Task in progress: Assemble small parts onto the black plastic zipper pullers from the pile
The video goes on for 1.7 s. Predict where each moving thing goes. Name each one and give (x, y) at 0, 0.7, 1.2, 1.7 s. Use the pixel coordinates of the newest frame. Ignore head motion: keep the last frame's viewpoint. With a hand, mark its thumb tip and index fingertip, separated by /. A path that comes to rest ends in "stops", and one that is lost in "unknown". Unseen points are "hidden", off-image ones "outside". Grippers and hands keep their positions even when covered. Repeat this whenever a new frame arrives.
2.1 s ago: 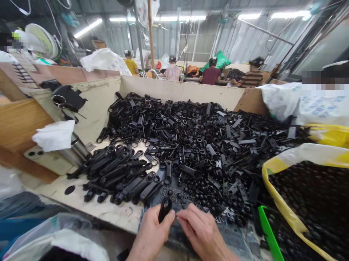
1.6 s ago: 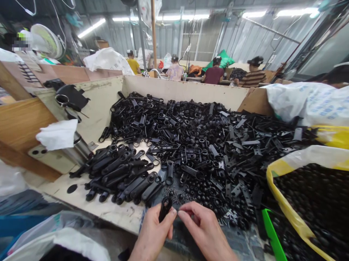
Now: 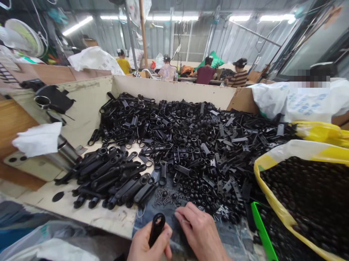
black plastic zipper puller with ring end: (157, 227) (153, 220) (161, 219) (165, 220)
left hand: (171, 223)/(169, 235) (166, 213)/(169, 228) (175, 215)/(177, 237) (182, 215)/(180, 230)
right hand: (180, 209)/(177, 216) (179, 208)/(178, 215) (182, 220)/(178, 224) (185, 226)/(180, 227)

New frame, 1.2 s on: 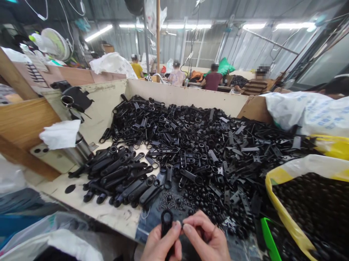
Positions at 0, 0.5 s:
left hand: (181, 220)/(181, 243) (187, 221)/(185, 237)
right hand: (187, 226)/(182, 230) (190, 233)/(184, 233)

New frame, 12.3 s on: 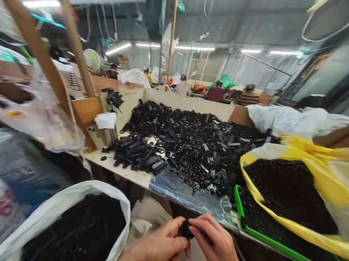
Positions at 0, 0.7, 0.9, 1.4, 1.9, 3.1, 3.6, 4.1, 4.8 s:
black plastic zipper puller with ring end: (184, 231) (189, 238) (188, 224) (179, 200) (180, 205) hidden (178, 202) (165, 191) (176, 185)
thin needle tool with dark handle: (205, 236) (211, 236) (201, 224) (195, 197) (189, 200) hidden (197, 204) (208, 207) (197, 194)
left hand: (191, 241)/(192, 236) (186, 247)/(193, 245) (181, 232)/(190, 224) (184, 208)/(185, 204) (188, 210)/(189, 212) unknown
right hand: (197, 230)/(191, 227) (193, 233)/(194, 223) (190, 222)/(189, 215) (187, 192)/(182, 192) (186, 205)/(180, 197) unknown

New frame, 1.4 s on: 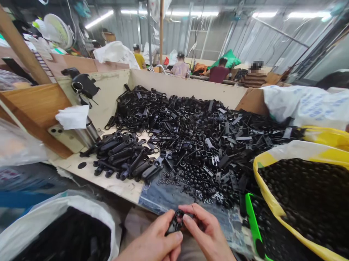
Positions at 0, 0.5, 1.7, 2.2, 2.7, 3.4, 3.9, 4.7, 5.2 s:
black plastic zipper puller with ring end: (176, 222) (177, 228) hidden (175, 225) (157, 208) (173, 194) (178, 195) (177, 202) (178, 203)
thin needle tool with dark handle: (196, 221) (189, 221) hidden (199, 227) (214, 230) (198, 206) (216, 204) (210, 212) (211, 215)
tiny black insert part: hidden hidden hidden hidden hidden hidden (200, 203) (191, 208) (191, 209)
left hand: (182, 236)/(184, 223) (187, 239)/(189, 234) unknown
right hand: (185, 216)/(179, 210) (185, 230)/(177, 217) unknown

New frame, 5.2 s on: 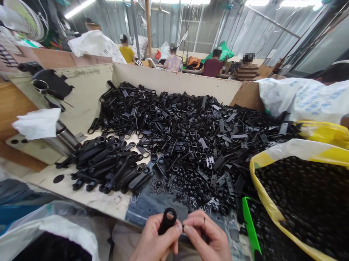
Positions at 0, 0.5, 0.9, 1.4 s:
thin needle tool with dark handle: (205, 233) (205, 231) (210, 226) (194, 232)
tiny black insert part: (183, 227) (184, 220) (190, 216) hidden
left hand: (186, 220)/(180, 233) (184, 212)/(175, 236) (181, 240)/(186, 221) (180, 235)/(179, 214)
right hand: (188, 227)/(183, 230) (186, 223)/(182, 222) (191, 219)/(189, 219) (181, 221)/(177, 220)

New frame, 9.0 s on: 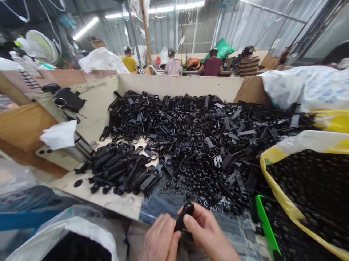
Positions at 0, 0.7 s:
black plastic zipper puller with ring end: (184, 216) (183, 255)
thin needle tool with dark handle: (200, 215) (189, 228)
right hand: (182, 215)/(179, 219) outside/(182, 252)

